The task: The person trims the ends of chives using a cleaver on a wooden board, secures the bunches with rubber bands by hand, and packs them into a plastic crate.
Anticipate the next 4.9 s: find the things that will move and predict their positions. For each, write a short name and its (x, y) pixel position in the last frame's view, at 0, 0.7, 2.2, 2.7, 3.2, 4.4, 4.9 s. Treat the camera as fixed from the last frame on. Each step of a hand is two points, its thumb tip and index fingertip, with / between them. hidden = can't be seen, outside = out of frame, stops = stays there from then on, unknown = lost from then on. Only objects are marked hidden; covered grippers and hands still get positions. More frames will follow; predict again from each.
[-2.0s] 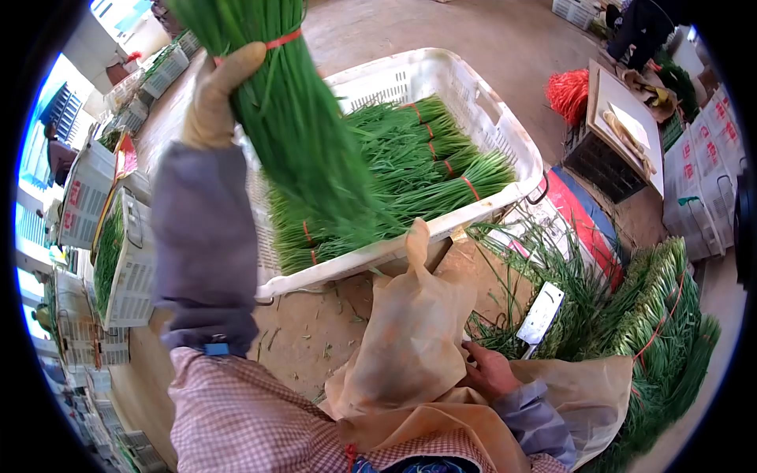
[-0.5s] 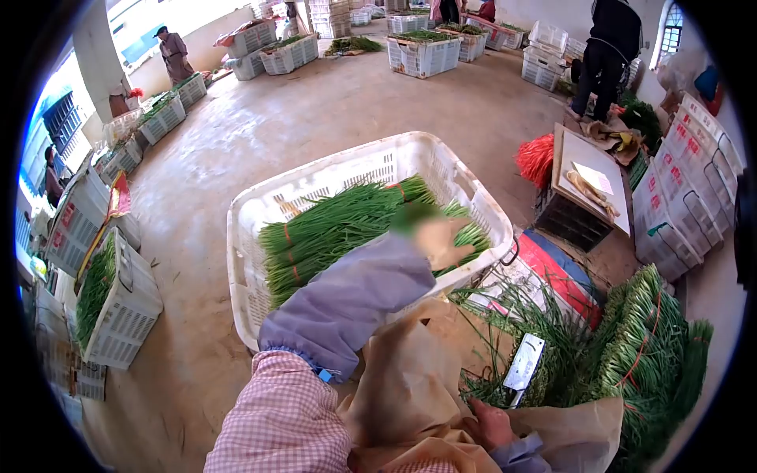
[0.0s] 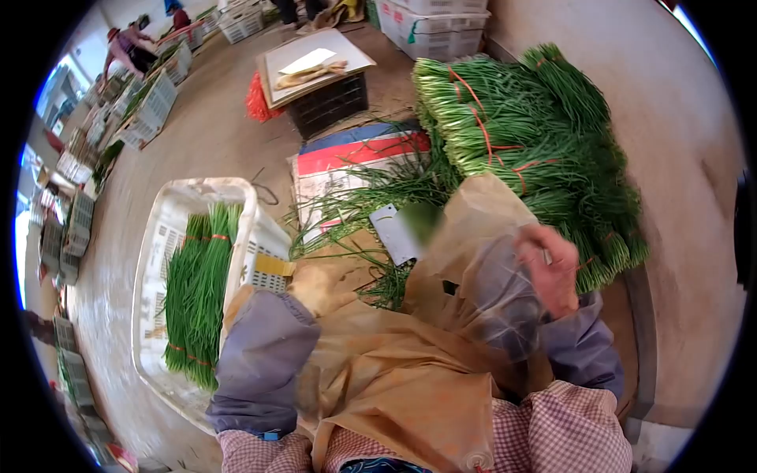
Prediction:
banded bunch of chives: hidden (519, 161) (224, 353) (233, 343) (233, 338) (273, 348) (291, 332)
left hand: (356, 294)/(355, 264) (363, 282)/(358, 256) (203, 379)/(224, 352) (253, 424)/(240, 374) (218, 349)/(217, 337) (255, 405)/(182, 362) (280, 417)/(226, 363)
right hand: (524, 246)/(523, 232) (530, 194)/(509, 162) (263, 413)/(206, 393) (283, 414)/(253, 414) (288, 358)/(252, 328) (316, 348)/(291, 328) (338, 243)/(333, 228)

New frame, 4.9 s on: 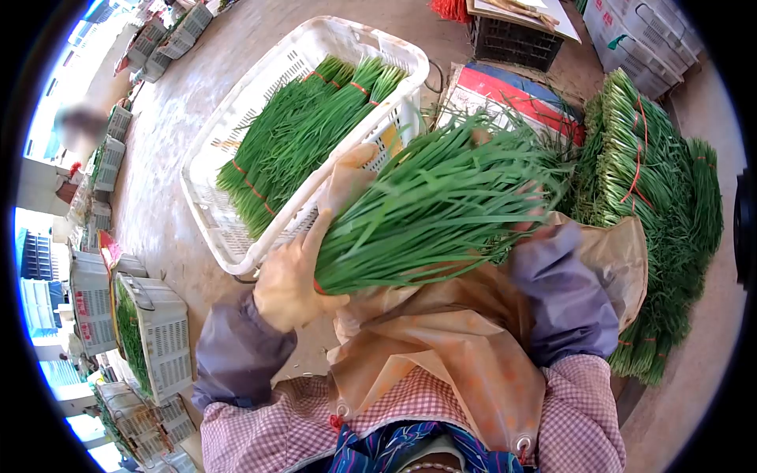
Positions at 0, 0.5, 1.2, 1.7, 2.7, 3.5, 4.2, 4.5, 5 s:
banded bunch of chives: (414, 219) (431, 209) (440, 212) (437, 210) (372, 247) (353, 259) (432, 155) (450, 147) (431, 187)
left hand: (341, 299)/(322, 211) (356, 297)/(344, 214) (357, 300)/(339, 220) (360, 298)/(344, 224) (342, 282)/(347, 234) (310, 372)/(329, 342) (454, 150)/(427, 96) (460, 158)/(453, 104) (454, 203)/(454, 165)
right hand: (502, 166)/(503, 150) (394, 286)/(356, 259) (555, 198)/(552, 191) (509, 212)/(507, 208) (453, 196)/(466, 204) (436, 242)/(427, 200) (415, 207)/(461, 146) (484, 168)/(484, 153) (516, 234)/(528, 221)

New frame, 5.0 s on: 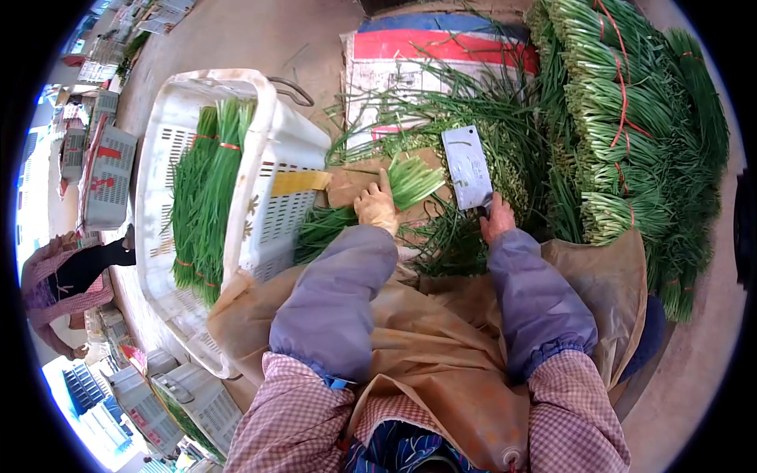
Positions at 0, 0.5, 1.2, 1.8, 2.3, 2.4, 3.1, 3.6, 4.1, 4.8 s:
banded bunch of chives: (361, 210) (366, 213) (362, 219) (361, 218) (360, 218) (358, 219) (360, 220) (358, 232) (363, 224) (368, 221)
steel cleaver: (467, 167) (463, 153) (430, 173) (429, 173) (418, 162) (429, 174) (475, 150) stops
left hand: (396, 215)/(378, 172) (418, 206)/(393, 164) (423, 204)/(398, 167) (423, 200)/(401, 173) (420, 198)/(403, 177) (419, 200)/(403, 179) (403, 220)/(384, 183) (407, 226)/(390, 187) (396, 203)/(389, 186) (427, 239)/(415, 191)
right hand: (484, 220)/(495, 198) (472, 192)/(474, 189) (463, 213)/(469, 215) (458, 209)/(467, 211) (446, 190)/(454, 191) (452, 203)/(461, 207) (492, 179)/(499, 170) (404, 174)/(420, 174) (454, 154)/(457, 163) (455, 161)/(469, 171)

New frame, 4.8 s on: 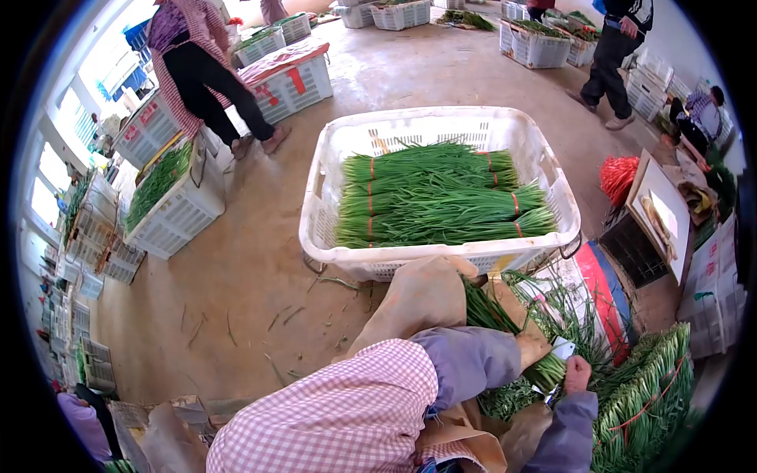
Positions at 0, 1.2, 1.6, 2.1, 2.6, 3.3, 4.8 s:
banded bunch of chives: (509, 331) (569, 379) (602, 368) (598, 348) (592, 345) (605, 356) (443, 109)
left hand: (519, 373)/(545, 349) (527, 370)/(574, 336) (568, 289)/(588, 279) (528, 214)/(554, 223) (522, 210)/(544, 217) (524, 212)/(556, 222) (450, 60)/(457, 61)
right hand: (570, 358)/(568, 369) (493, 394)/(546, 352) (501, 397)/(538, 365) (601, 415)/(601, 412) (575, 426)/(572, 424) (567, 417)/(556, 419) (528, 333)/(535, 320)

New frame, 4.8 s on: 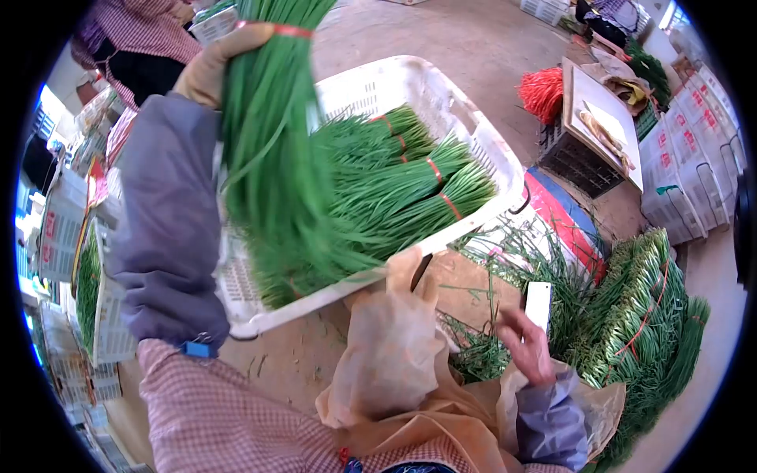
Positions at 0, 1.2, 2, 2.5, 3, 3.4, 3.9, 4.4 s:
banded bunch of chives: (274, 130) (375, 148) (356, 161) stops
banded bunch of chives: (686, 352) (686, 352) (686, 352) (686, 350) (678, 359) (688, 338) (681, 338) (671, 338)
left hand: (272, 38)/(293, 31) (407, 152)/(409, 124) (537, 288)/(557, 255) (569, 334)/(564, 309) (575, 351)/(571, 332) (562, 364)/(565, 344) (572, 369)/(573, 349) (654, 378)/(678, 304)
right hand: (501, 333)/(503, 312) (475, 383)/(480, 371) (652, 375)/(655, 371) (673, 373)/(680, 382) (664, 379)/(666, 379) (657, 354)/(662, 345) (637, 361)/(642, 348) (677, 385)/(689, 355)

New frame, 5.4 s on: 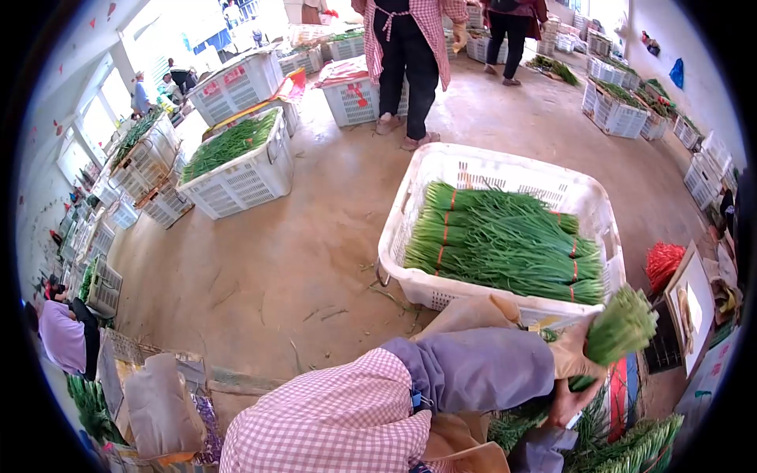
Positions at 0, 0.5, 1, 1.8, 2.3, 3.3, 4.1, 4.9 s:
banded bunch of chives: (585, 361) (569, 385) (575, 369) (599, 396) (601, 411) (589, 382) (606, 387) (589, 407)
left hand: (605, 378)/(609, 314) (585, 402)/(619, 363) (600, 380)/(618, 331) (582, 407)/(610, 362) (579, 419)/(604, 382) (613, 345)/(616, 336) (615, 338)/(618, 329) (575, 404)/(591, 379)
right hand: (563, 374)/(604, 364) (568, 406)/(596, 387) (571, 389)/(616, 373) (560, 406)/(572, 393) (596, 427)/(598, 420) (579, 454)/(591, 450) (585, 422)/(584, 422) (489, 417)/(488, 415)

